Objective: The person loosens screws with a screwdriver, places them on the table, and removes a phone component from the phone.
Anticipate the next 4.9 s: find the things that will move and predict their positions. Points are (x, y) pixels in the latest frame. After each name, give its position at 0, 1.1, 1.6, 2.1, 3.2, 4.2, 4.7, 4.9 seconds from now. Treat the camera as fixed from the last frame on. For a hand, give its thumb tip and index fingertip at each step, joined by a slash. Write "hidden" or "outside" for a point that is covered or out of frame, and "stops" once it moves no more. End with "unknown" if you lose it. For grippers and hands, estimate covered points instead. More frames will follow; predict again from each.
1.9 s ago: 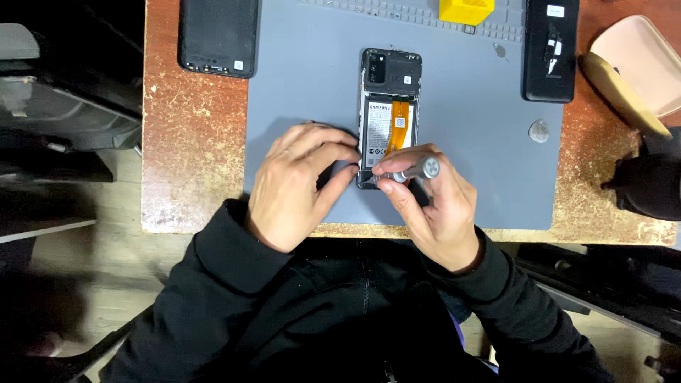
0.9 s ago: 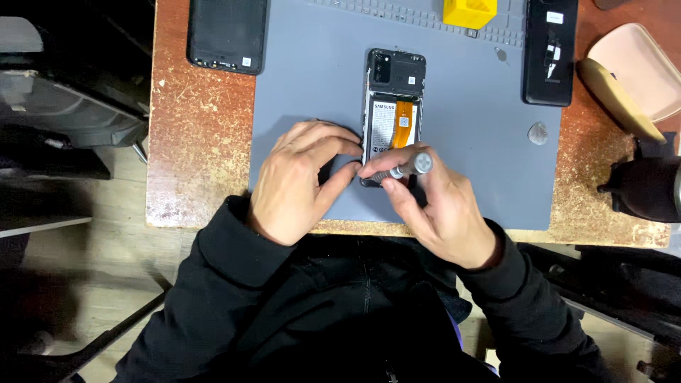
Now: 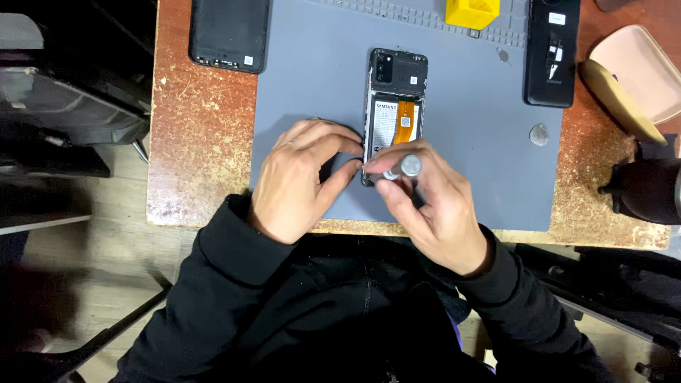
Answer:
silver precision screwdriver: (397, 171) (400, 165) (398, 168) (396, 172) (400, 177) (406, 162) (399, 166) (407, 160)
right hand: (383, 181)/(377, 169) (385, 175)/(391, 162) (386, 176)/(380, 167) (370, 183)/(379, 163) (368, 184)/(377, 169) (390, 174)/(387, 162) (373, 182)/(378, 164) (391, 171)/(393, 151)

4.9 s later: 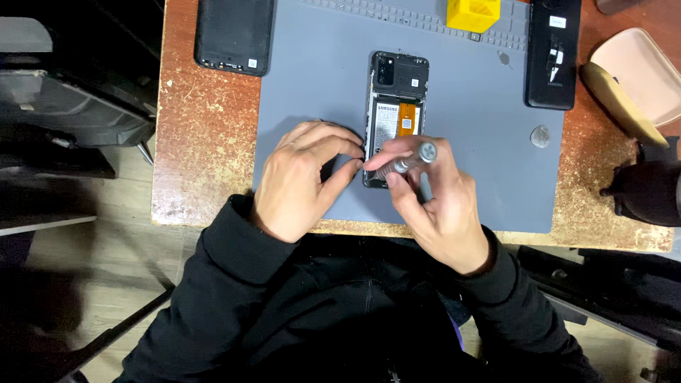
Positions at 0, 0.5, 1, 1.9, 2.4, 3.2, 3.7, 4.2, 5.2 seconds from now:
silver precision screwdriver: (409, 162) (402, 167) (409, 162) (482, 47) (473, 27) (491, 131) (445, 177) (447, 178) (433, 180)
tiny screw: hidden hidden hidden (414, 69) (416, 46) (400, 52) hidden hidden hidden
left hand: (354, 159)/(360, 157) (356, 159)/(359, 158) (356, 158)/(358, 157) (380, 77)/(381, 79) (408, 44)/(402, 49) (391, 40)/(389, 45) (392, 131)/(389, 120) (381, 162)/(384, 143) (379, 161)/(381, 144)
right hand: (392, 172)/(394, 153) (386, 177)/(385, 166) (391, 172)/(396, 160) (469, 49)/(473, 36) (462, 25)/(466, 18) (475, 133)/(480, 125) (428, 180)/(427, 170) (427, 181)/(430, 169) (409, 186)/(406, 167)

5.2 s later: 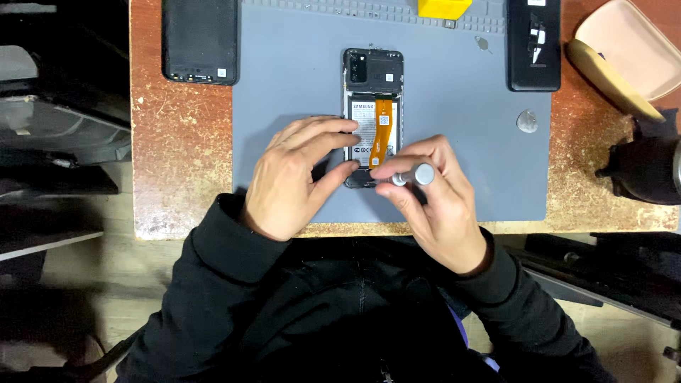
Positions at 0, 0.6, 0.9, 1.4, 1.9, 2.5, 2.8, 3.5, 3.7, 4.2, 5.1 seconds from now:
silver precision screwdriver: (408, 178) (399, 174) (405, 168) (394, 170) (401, 177) (402, 165) (408, 166) (398, 168) (399, 180) (408, 165) (413, 164)
right hand: (383, 186)/(380, 167) (388, 184)/(383, 172) (387, 178)/(389, 165) (382, 186)/(380, 166) (373, 187)/(373, 169) (386, 180)/(380, 165) (392, 176)/(392, 168) (388, 179)/(386, 168) (369, 189)/(377, 173) (386, 176)/(394, 160) (393, 174)/(390, 161)

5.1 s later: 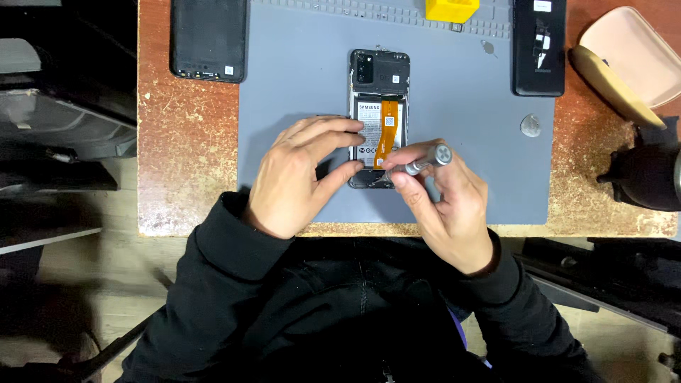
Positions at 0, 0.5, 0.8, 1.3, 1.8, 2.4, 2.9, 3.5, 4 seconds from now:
silver precision screwdriver: (419, 165) (466, 54) (447, 9) (449, 9) (477, 150) (439, 217) (445, 218) (433, 217) (442, 220)
tiny screw: hidden (403, 87) (396, 43) (396, 41) hidden hidden hidden hidden hidden
left hand: (361, 160)/(360, 145) (370, 102)/(372, 85) (393, 46)/(395, 33) (389, 40)/(389, 46) (381, 54)/(381, 59) (384, 188)/(386, 173) (385, 187)/(385, 172) (382, 188)/(387, 174) (387, 189)/(395, 162)
right hand: (399, 174)/(396, 161) (444, 61)/(444, 48) (429, 12)/(432, 5) (432, 13)/(434, 1) (454, 147)/(463, 140) (422, 218)/(433, 209) (433, 217)/(439, 203) (424, 214)/(429, 205) (434, 217)/(441, 206)

